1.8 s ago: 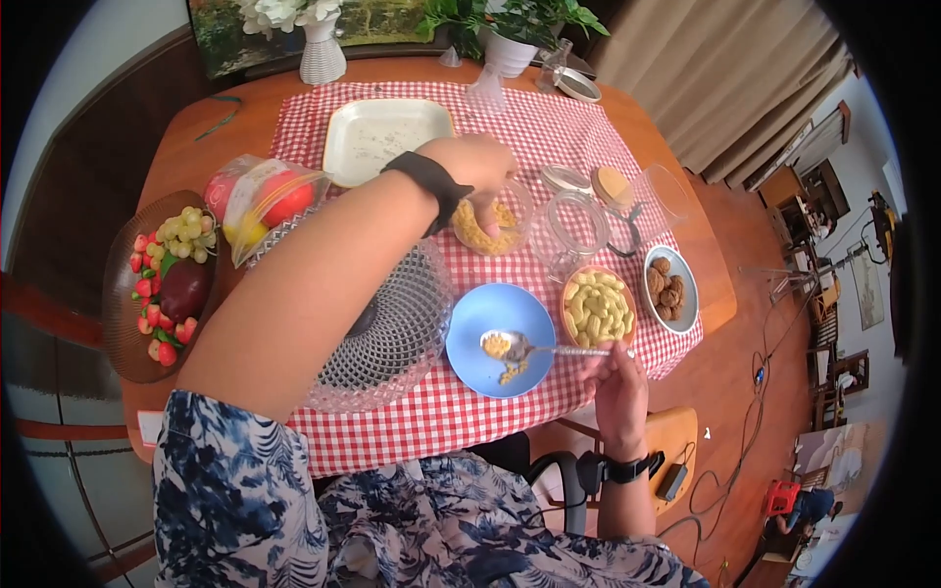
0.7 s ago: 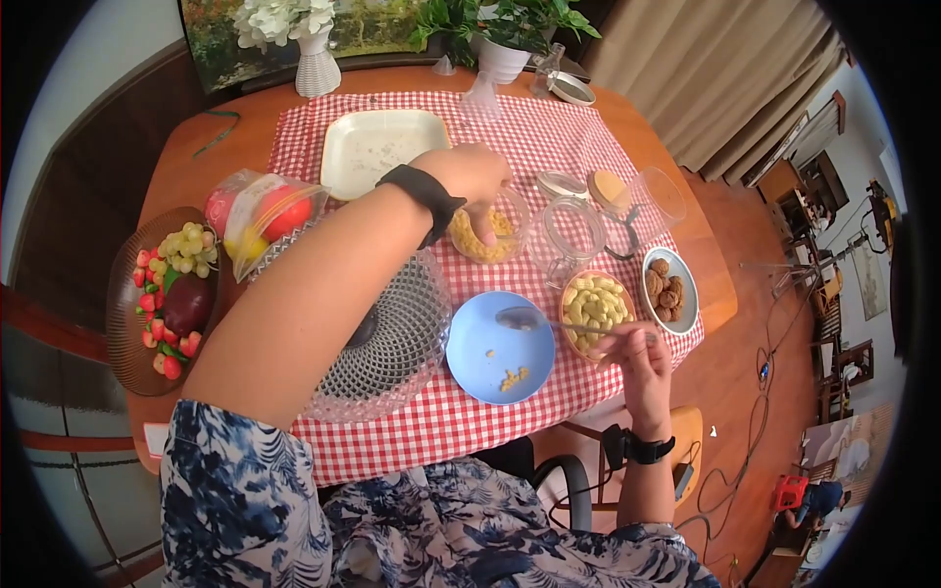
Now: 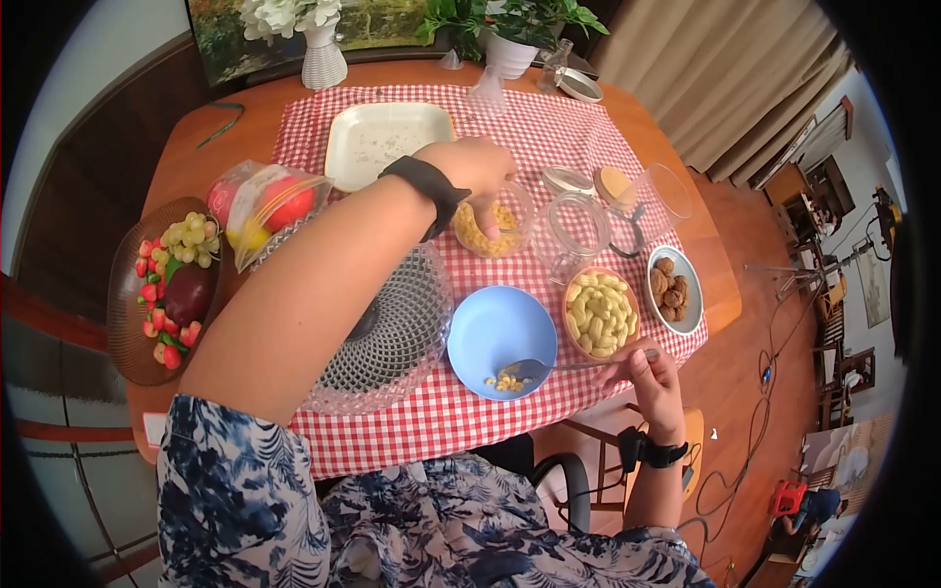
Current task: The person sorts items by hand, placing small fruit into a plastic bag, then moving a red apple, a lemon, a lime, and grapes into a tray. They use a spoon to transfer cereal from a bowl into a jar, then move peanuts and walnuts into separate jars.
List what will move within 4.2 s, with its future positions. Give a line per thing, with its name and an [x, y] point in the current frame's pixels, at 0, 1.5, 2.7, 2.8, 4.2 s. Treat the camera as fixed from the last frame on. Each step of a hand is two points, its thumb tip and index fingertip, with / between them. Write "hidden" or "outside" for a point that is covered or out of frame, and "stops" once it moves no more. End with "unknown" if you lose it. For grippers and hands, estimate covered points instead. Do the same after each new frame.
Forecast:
metal spoon: [562, 367] [531, 376] [534, 375] [530, 382] [566, 225]
spoonful of yellow cereal: [507, 382] [485, 375] [484, 383] [488, 384] hidden
right hand: [638, 350]/[617, 357] [611, 367]/[585, 371] [615, 365]/[589, 369] [613, 367]/[588, 371] [635, 255]/[609, 244]

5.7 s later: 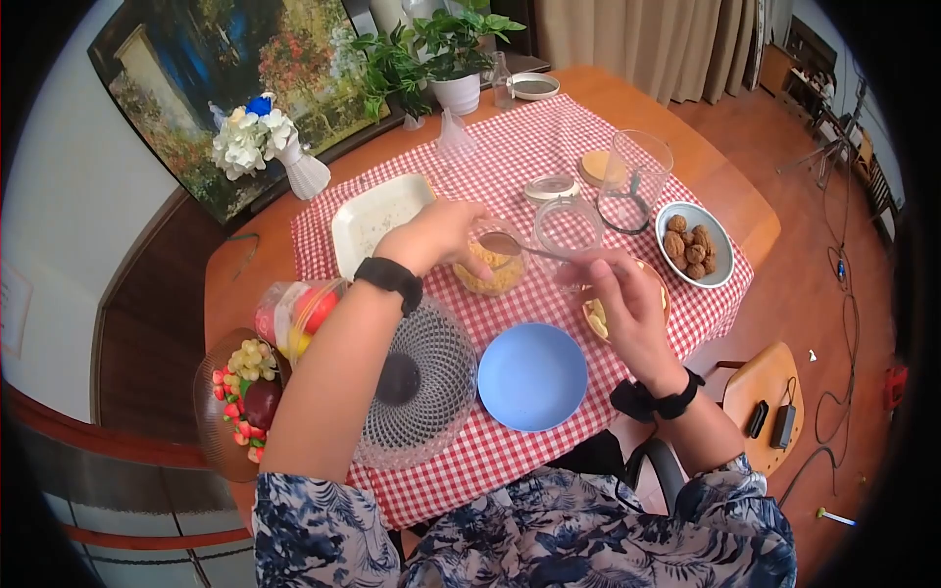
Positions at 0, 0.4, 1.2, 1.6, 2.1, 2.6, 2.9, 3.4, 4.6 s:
metal spoon: [538, 251] [585, 357] [579, 369] stops
left hand: [480, 277]/[485, 222] [486, 282]/[488, 227] [502, 279]/[495, 212] [540, 434]/[560, 367] [611, 389]/[604, 345] [621, 325]/[621, 315] [608, 281]/[613, 262] [594, 251]/[587, 242] [613, 322]/[616, 310]
right hand: [598, 265]/[576, 259] [654, 353]/[626, 355] [631, 377]/[608, 366] [674, 358]/[656, 361] [636, 301]/[633, 282] [595, 233]/[594, 220] [641, 303]/[639, 281] [646, 293]/[640, 277] [654, 328]/[649, 307]

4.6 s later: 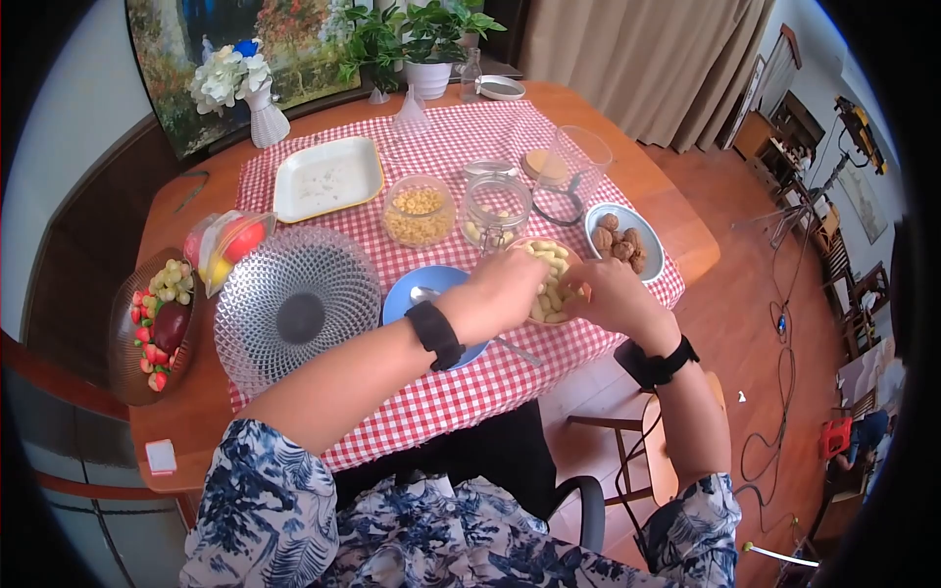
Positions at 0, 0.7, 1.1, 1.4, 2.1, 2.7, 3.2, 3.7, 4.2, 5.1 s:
handful of peanuts in shells: hidden hidden hidden hidden hidden hidden [555, 189] [499, 203] hidden hidden
left hand: [529, 292]/[534, 282] [527, 300]/[531, 288] [540, 261]/[541, 246] [505, 184]/[508, 182] [522, 284]/[527, 273] [529, 287]/[539, 278] [522, 293]/[525, 291] [525, 285]/[524, 286] [526, 238]/[536, 236] [525, 278]/[536, 269]
right hand: [571, 307]/[568, 286] [563, 300]/[555, 283] [562, 303]/[554, 283] [555, 298]/[550, 283] [502, 196]/[498, 190] [552, 268]/[544, 250] [550, 204]/[543, 183] [513, 206]/[502, 191] [552, 284]/[542, 256] [507, 198]/[500, 185]

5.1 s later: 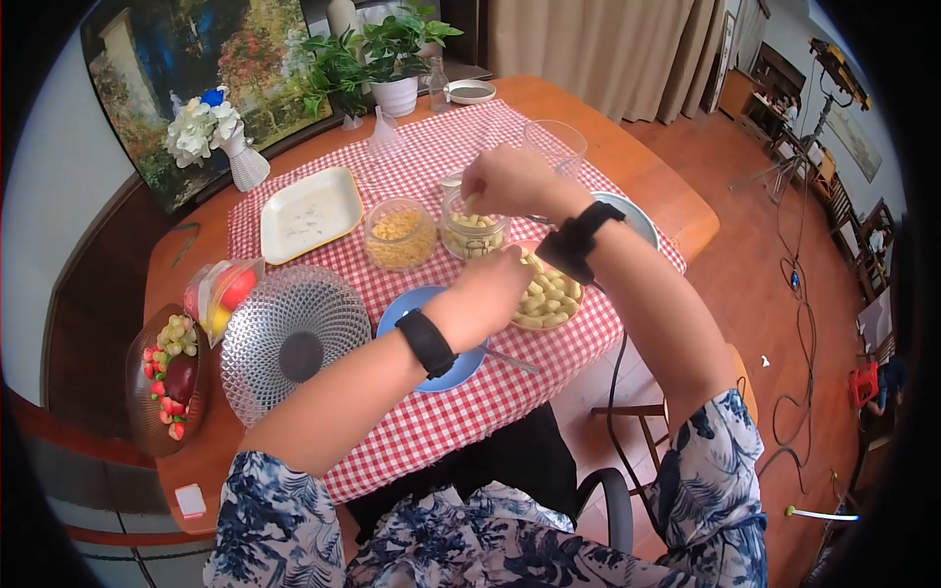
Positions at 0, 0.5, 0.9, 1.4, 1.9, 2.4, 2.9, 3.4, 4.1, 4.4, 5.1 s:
left hand: [512, 287]/[522, 275] [515, 285]/[518, 284] [490, 202]/[491, 192] [503, 226]/[501, 219] [512, 299]/[512, 298] [525, 291]/[528, 284] [522, 298]/[519, 295] [483, 190]/[487, 184] [508, 296]/[516, 281] [513, 288]/[522, 278] [517, 280]/[526, 273]
right hand: [480, 208]/[473, 196] [551, 254]/[550, 242] [551, 292]/[531, 279] [544, 293]/[532, 285] [530, 284]/[518, 266] [522, 223]/[510, 213] [502, 202]/[489, 189] [539, 278]/[528, 258] [533, 277]/[534, 262] [534, 238]/[530, 226] [559, 271]/[555, 257]

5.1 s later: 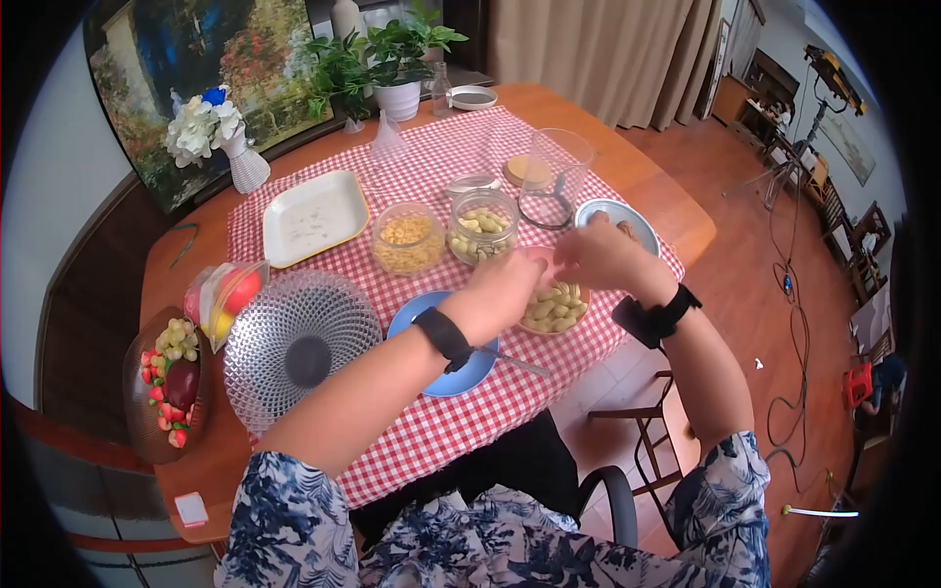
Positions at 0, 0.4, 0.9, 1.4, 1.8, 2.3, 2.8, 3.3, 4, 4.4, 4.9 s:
left hand: [527, 285]/[535, 278] [523, 290]/[534, 279] [519, 301]/[528, 292] [519, 301]/[533, 292] [513, 213]/[520, 199] [525, 293]/[521, 279] [531, 290]/[536, 286] [537, 296]/[554, 270] [530, 299]/[534, 290] [531, 292]/[538, 287] [532, 296]/[532, 295]
right hand: [567, 276]/[563, 263] [554, 283]/[552, 277] [529, 209]/[525, 200] [553, 285]/[556, 266] [545, 296]/[538, 284] [545, 224]/[545, 216] [540, 238]/[535, 224] [558, 286]/[555, 277] [534, 227]/[531, 214] [546, 294]/[543, 276] [520, 201]/[515, 188]

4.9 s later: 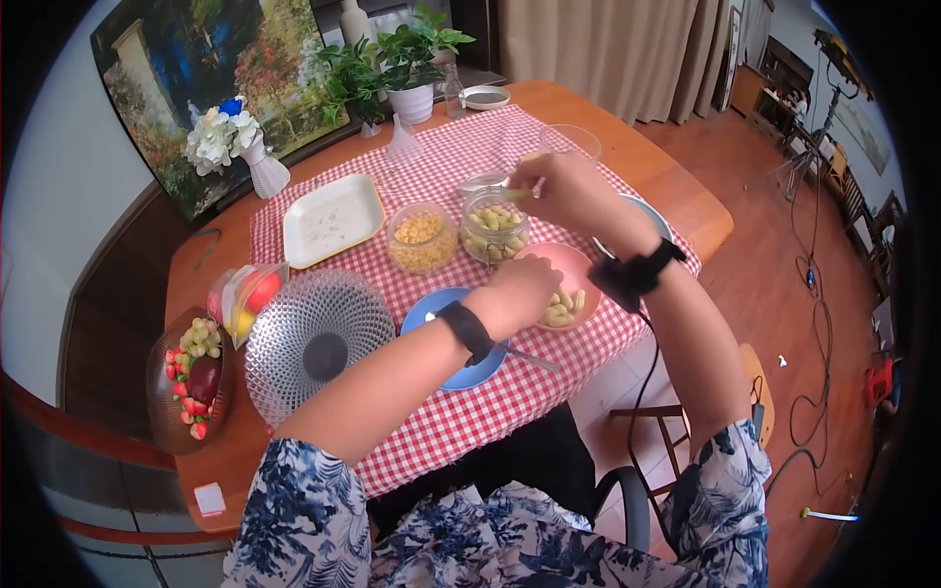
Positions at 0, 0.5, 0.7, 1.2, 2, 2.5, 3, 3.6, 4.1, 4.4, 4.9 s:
left hand: [542, 291]/[543, 290] [549, 289]/[551, 283] [558, 287]/[562, 278] [518, 207]/[520, 184] [541, 304]/[539, 297] [528, 234]/[527, 220] [539, 285]/[540, 280] [564, 327]/[568, 319] [569, 313]/[562, 303] [555, 314]/[554, 309] [502, 196]/[498, 189]
right hand: [525, 198]/[520, 185] [574, 288]/[571, 268] [558, 299]/[557, 283] [560, 297]/[559, 289] [529, 221]/[525, 201] [544, 298]/[532, 280] [556, 301]/[550, 288] [532, 191]/[521, 179] [542, 218]/[540, 205] [573, 272]/[569, 267] [562, 316]/[556, 307]

